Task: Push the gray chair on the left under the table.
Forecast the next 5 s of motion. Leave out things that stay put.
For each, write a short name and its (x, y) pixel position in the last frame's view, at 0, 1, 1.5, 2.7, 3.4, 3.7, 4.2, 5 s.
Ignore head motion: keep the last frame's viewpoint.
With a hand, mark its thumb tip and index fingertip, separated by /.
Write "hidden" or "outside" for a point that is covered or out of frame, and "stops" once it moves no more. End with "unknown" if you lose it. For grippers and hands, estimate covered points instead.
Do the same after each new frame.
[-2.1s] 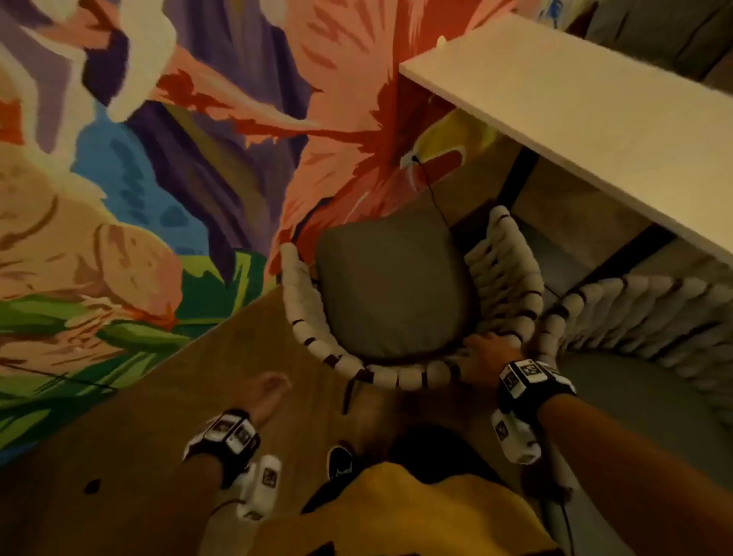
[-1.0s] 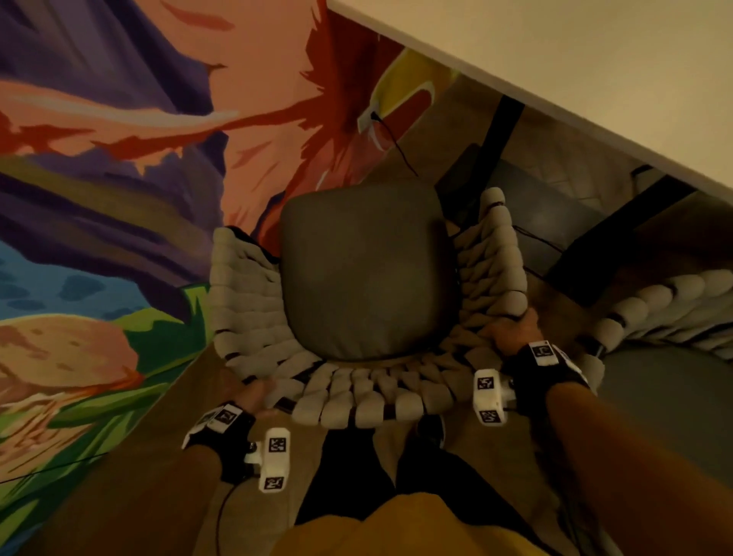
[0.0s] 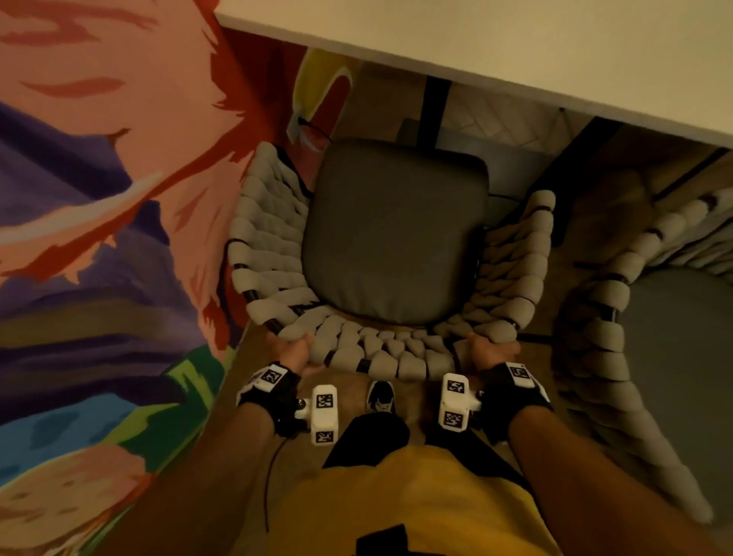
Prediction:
gray-cushioned woven chair: (392, 261) (378, 245) (377, 245) (345, 231) stops
gray-cushioned woven chair: (670, 350) (670, 350) (670, 350) (670, 350) outside outside (716, 501) outside
left hand: (313, 334)/(287, 321) (310, 325)/(253, 290) (319, 341)/(278, 296) (518, 348)/(516, 330) (622, 417)/(629, 379) (644, 504)/(635, 453) outside outside
right hand: (472, 335)/(506, 345) (423, 324)/(471, 315) (415, 344)/(488, 314) (613, 399)/(607, 400) (683, 496)/(676, 464) outside/(694, 521) outside outside

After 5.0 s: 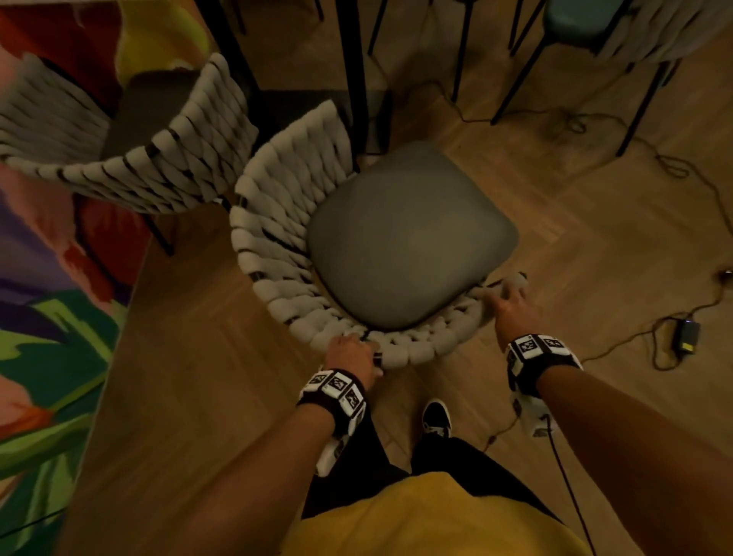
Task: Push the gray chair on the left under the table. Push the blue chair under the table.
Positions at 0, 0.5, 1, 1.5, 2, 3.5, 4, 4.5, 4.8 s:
gray-cushioned woven chair: (384, 246) (384, 245) (383, 229) (349, 183) (345, 157) (384, 97) stops
left hand: (381, 374)/(375, 346) (380, 352)/(352, 331) (328, 308)/(315, 286) (313, 234)/(302, 223) (305, 192)/(296, 183) (309, 152)/(314, 155) (452, 131)/(451, 136) (571, 50)/(572, 50) outside
right hand: (505, 313)/(489, 295) (457, 306)/(482, 299) (443, 292)/(476, 276) (418, 195)/(448, 176) (385, 158)/(421, 146) (395, 188)/(403, 181) (561, 197)/(563, 198) (707, 95)/(701, 97) outside

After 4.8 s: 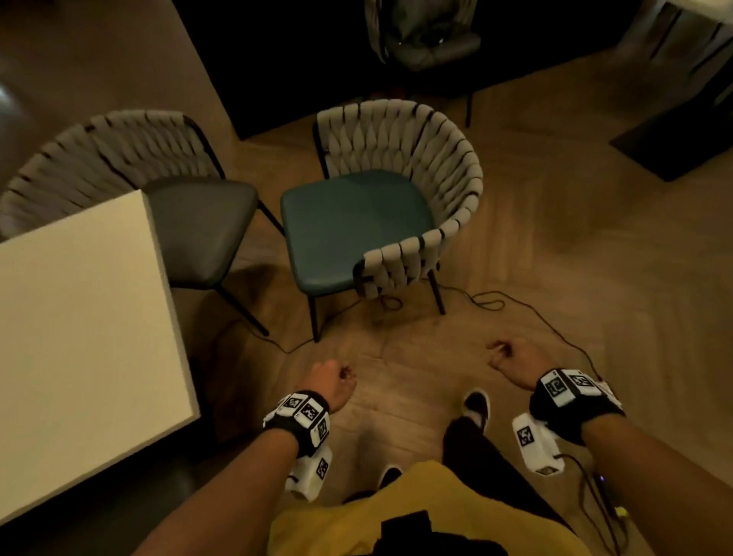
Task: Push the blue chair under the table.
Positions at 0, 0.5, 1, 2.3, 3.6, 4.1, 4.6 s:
blue-cushioned woven chair: (378, 212) (371, 216) (362, 227) (351, 289) (289, 304) (290, 297) (287, 298)
left hand: (355, 377)/(353, 377) (433, 238)/(417, 219) (451, 236)/(429, 245) (478, 243)/(477, 278) (381, 268)/(379, 306) (384, 267)/(379, 308) (381, 272)/(376, 317)
right hand: (491, 363)/(487, 354) (480, 205)/(461, 185) (474, 219)/(461, 213) (435, 172)/(421, 176) (336, 186)/(332, 191) (340, 185)/(339, 189) (336, 189)/(332, 186)

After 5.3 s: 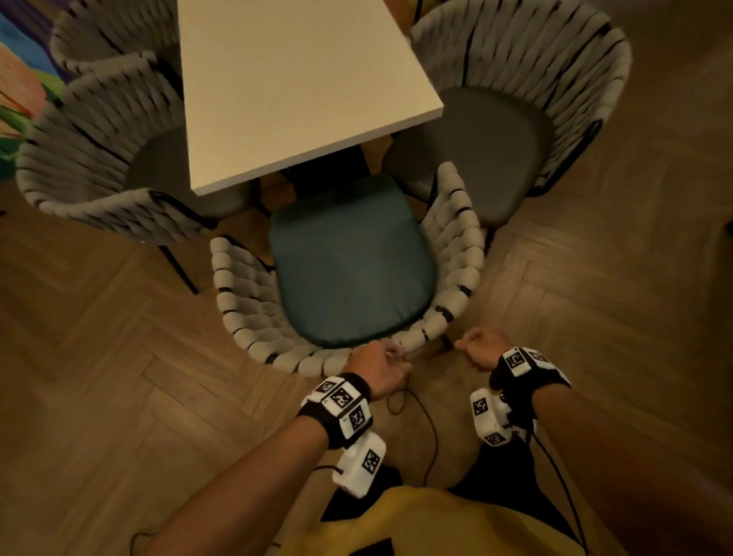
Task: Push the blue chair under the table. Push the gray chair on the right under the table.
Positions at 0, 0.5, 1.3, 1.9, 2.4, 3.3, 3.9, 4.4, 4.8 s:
gray-cushioned woven chair: (504, 120) (504, 120) (501, 106) (495, 110) (487, 112) (532, 99) (557, 94) (517, 70) (505, 80)
left hand: (409, 365)/(404, 357) (616, 261)/(605, 258) (638, 79)/(615, 82) (625, 69)/(601, 72) (634, 73)/(604, 67) (663, 91)/(642, 96) (696, 78)/(681, 89) (649, 49)/(620, 52) (644, 31)/(621, 47)
right hand: (454, 342)/(461, 347) (672, 280)/(664, 275) (711, 53)/(705, 54) (633, 4)/(596, 1) (612, 16)/(586, 24) (695, 39)/(659, 43) (725, 15)/(686, 29) (661, 0)/(632, 3) outside/(613, 3)

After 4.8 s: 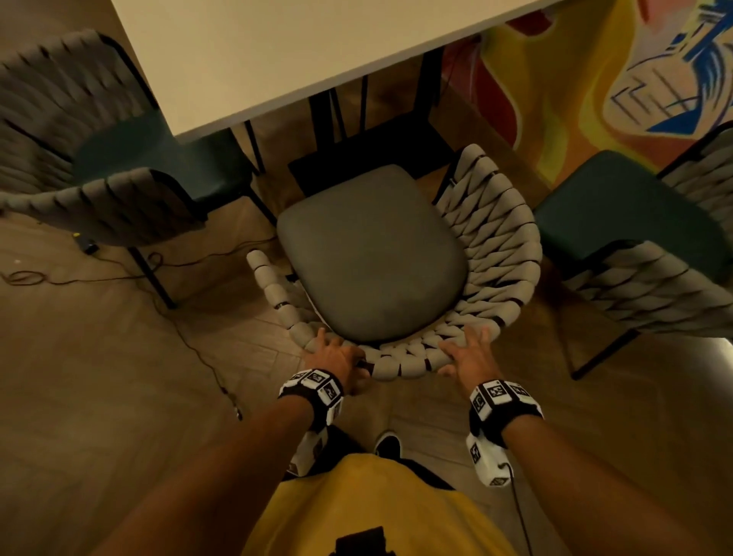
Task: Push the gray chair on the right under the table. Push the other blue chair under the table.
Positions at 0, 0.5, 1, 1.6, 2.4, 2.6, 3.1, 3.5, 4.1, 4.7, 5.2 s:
gray-cushioned woven chair: (389, 266) (389, 248) (385, 241) (380, 235) (364, 222) stops
blue-cushioned woven chair: (647, 235) (647, 235) (647, 235) (647, 235) (647, 235) (647, 235) (721, 232) (694, 234) (656, 190) (609, 153) (569, 149)
left hand: (366, 372)/(360, 355) (379, 345)/(361, 325) (407, 321)/(384, 309) (428, 305)/(412, 299) (480, 285)/(483, 281) (539, 284)/(534, 280) outside (727, 298)/(717, 280) (641, 215)/(641, 212) (634, 185)/(614, 182) (602, 176)/(581, 173)
right hand: (442, 368)/(440, 340) (458, 326)/(483, 289) (457, 305)/(469, 278) (473, 276)/(477, 262) (542, 282)/(544, 264) (613, 290)/(619, 276) outside outside (732, 261)/(731, 265) (695, 189)/(695, 199) (657, 177)/(647, 185)

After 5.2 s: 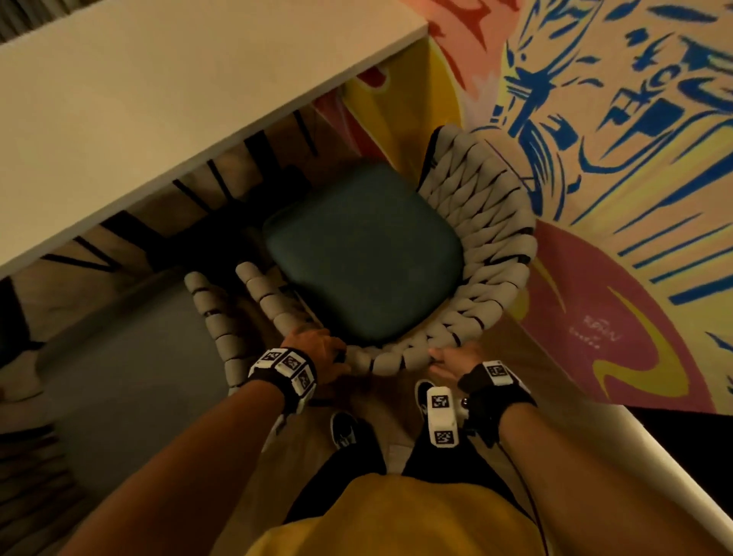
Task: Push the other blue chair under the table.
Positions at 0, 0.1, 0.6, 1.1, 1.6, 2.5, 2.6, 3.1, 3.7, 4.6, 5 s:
blue-cushioned woven chair: (389, 258) (375, 254) (369, 254) (370, 240) (371, 245) (357, 237) (354, 233) (354, 225) (350, 226) (348, 228) (348, 222)
left hand: (352, 365)/(347, 343) (338, 359)/(336, 336) (330, 347)/(289, 345) (322, 326)/(298, 322) (304, 300)/(263, 316) (267, 290)/(242, 291) (267, 286)/(235, 288) (290, 280)/(241, 291) (312, 297)/(250, 301) (359, 311)/(348, 294) (359, 309)/(348, 293)
right hand: (429, 352)/(432, 348) (419, 341)/(425, 339) (409, 323)/(421, 339) (433, 283)/(453, 291) (469, 236)/(498, 210) (461, 202)/(478, 191) (461, 198)/(477, 188) (444, 211)/(465, 165) (436, 229)/(445, 197) (422, 280)/(411, 260) (421, 277)/(410, 258)

